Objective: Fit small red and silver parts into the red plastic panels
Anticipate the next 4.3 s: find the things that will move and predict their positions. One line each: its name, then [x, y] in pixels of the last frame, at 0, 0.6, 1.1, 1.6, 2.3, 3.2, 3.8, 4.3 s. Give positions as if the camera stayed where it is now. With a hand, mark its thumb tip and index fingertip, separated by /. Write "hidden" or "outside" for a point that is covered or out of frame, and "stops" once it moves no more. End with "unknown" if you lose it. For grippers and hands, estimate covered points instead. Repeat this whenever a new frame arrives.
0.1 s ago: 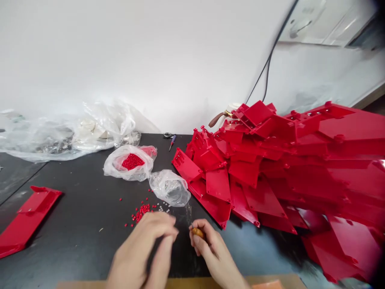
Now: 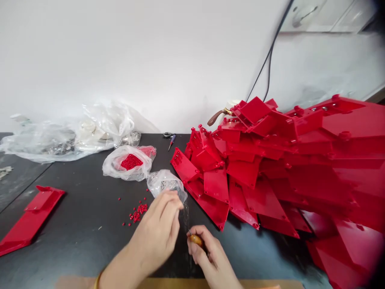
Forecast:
wooden-handled awl: [196, 240] [201, 240] [192, 241] [194, 242] [158, 257] [160, 265] [161, 265] [164, 262]
small red plastic bead: hidden hidden hidden hidden [137, 248] [142, 257] stops
left hand: [169, 214]/[181, 207] [135, 222]/[139, 220] [145, 211]/[150, 210] [149, 209]/[150, 211] [136, 248]/[138, 247] [142, 256]/[139, 243] [142, 257]/[143, 258] [142, 258]/[143, 245]
right hand: [192, 241]/[188, 239] [201, 247]/[193, 241] [190, 245]/[185, 240] [191, 247]/[185, 241] [158, 263]/[146, 257] [163, 271]/[150, 265] [161, 270]/[149, 265] [163, 267]/[152, 262]

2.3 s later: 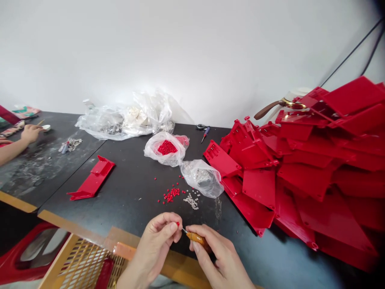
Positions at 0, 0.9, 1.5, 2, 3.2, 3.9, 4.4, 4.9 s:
wooden-handled awl: [197, 238] [198, 247] [199, 247] [200, 245] hidden [229, 237] [219, 231] [210, 232]
small red plastic bead: [178, 224] [182, 233] [182, 235] [183, 234] hidden [220, 226] [210, 221] [200, 221]
left hand: [178, 223]/[178, 224] [182, 233]/[178, 221] [181, 234]/[182, 235] [180, 234]/[182, 224] [192, 220]/[199, 220] [195, 199]/[198, 200] [192, 195]/[194, 199] [199, 215]/[198, 220]
right hand: [197, 244]/[186, 234] [200, 253]/[189, 243] [199, 251]/[187, 243] [199, 249]/[188, 241] unknown

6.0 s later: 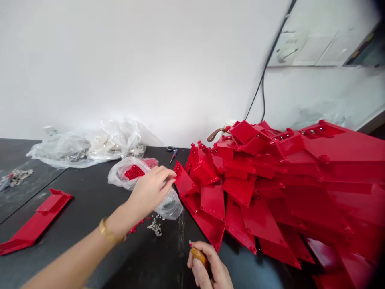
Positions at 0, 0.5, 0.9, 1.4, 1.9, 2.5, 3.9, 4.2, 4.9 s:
wooden-handled awl: [199, 257] [183, 253] [169, 249] [152, 245] [146, 250] [147, 254] [198, 259] [193, 260] [184, 259]
red plastic panel: [185, 181] [181, 183] [149, 177] [126, 249] [126, 251] [121, 254] [55, 206] stops
small silver ring: [190, 242] [172, 240] [157, 238] [137, 235] hidden hidden hidden hidden hidden
left hand: [173, 183]/[174, 181] [189, 175]/[184, 178] [145, 175]/[151, 171] [121, 243]/[131, 224] [120, 256]/[134, 237] [121, 262]/[134, 242] [82, 204]/[86, 199] [154, 231]/[157, 232] [146, 218]/[148, 217]

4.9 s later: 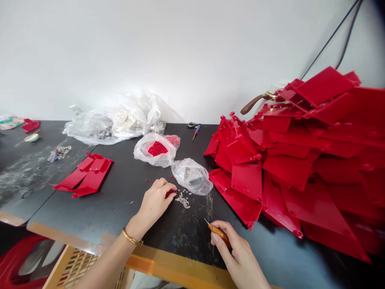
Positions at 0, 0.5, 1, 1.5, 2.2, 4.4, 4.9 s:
wooden-handled awl: [218, 233] [219, 234] [205, 241] [209, 246] [216, 230] hidden hidden
red plastic panel: hidden hidden hidden hidden hidden [259, 123] [267, 121]
small red plastic bead: hidden hidden [185, 232] [190, 239] [204, 222] hidden hidden
left hand: [174, 192]/[176, 192] [176, 195]/[177, 198] [185, 234]/[184, 226] [189, 240]/[195, 233] [188, 207]/[189, 207] [231, 123]/[238, 117] [239, 118]/[236, 125]
right hand: [214, 233]/[211, 231] [215, 235]/[211, 233] [201, 245]/[195, 240] [205, 251]/[197, 245] [212, 231]/[207, 227] unknown

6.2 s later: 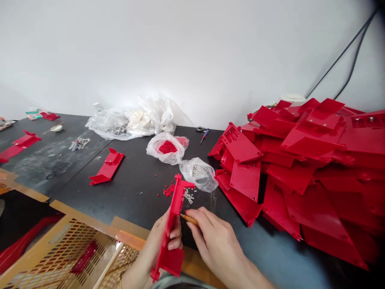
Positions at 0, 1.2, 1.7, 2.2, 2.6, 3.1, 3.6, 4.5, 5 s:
wooden-handled awl: [190, 219] [187, 222] [193, 239] [214, 229] [213, 229] [212, 228] [203, 228] [218, 225] [221, 226]
red plastic panel: [172, 227] [170, 234] [112, 183] [110, 169] stops
small red plastic bead: hidden hidden hidden hidden hidden [157, 175] [185, 214] [208, 217] [211, 219]
left hand: [176, 212]/[183, 209] [176, 218]/[176, 229] [109, 178]/[109, 185] [117, 168]/[117, 166] [159, 189]/[161, 189] [155, 175]/[156, 176] [184, 214]/[181, 216] [191, 208]/[193, 204] [191, 197]/[195, 201]
right hand: [193, 222]/[185, 219] [181, 222]/[182, 230] [190, 241]/[187, 244] [207, 230]/[204, 231] [209, 229]/[206, 230] [206, 229]/[204, 229] [199, 229]/[194, 228] [213, 225]/[208, 224] [217, 227]/[213, 227]

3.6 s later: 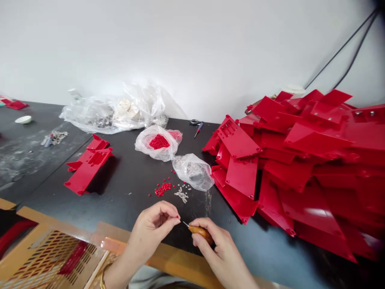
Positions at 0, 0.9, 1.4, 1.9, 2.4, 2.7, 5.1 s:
wooden-handled awl: [199, 232] [214, 227] [218, 228] [211, 227] [210, 231] [210, 233] hidden
red plastic panel: [238, 138] [238, 138] [238, 138] [238, 138] [238, 138] [238, 138] [283, 120]
small red plastic bead: [179, 218] [204, 219] [208, 220] [199, 218] [199, 221] [198, 225] hidden
small silver ring: hidden hidden hidden [197, 214] [198, 219] [197, 223] hidden
left hand: [179, 219]/[175, 221] [185, 210]/[187, 205] [186, 197]/[189, 200] [196, 212]/[194, 217] [195, 218]/[196, 223] [196, 222]/[194, 227] outside/[359, 50]
right hand: [194, 234]/[189, 232] [210, 228]/[204, 226] [214, 229]/[209, 229] [206, 227]/[201, 226] [205, 231]/[200, 231] [205, 233]/[199, 230] unknown

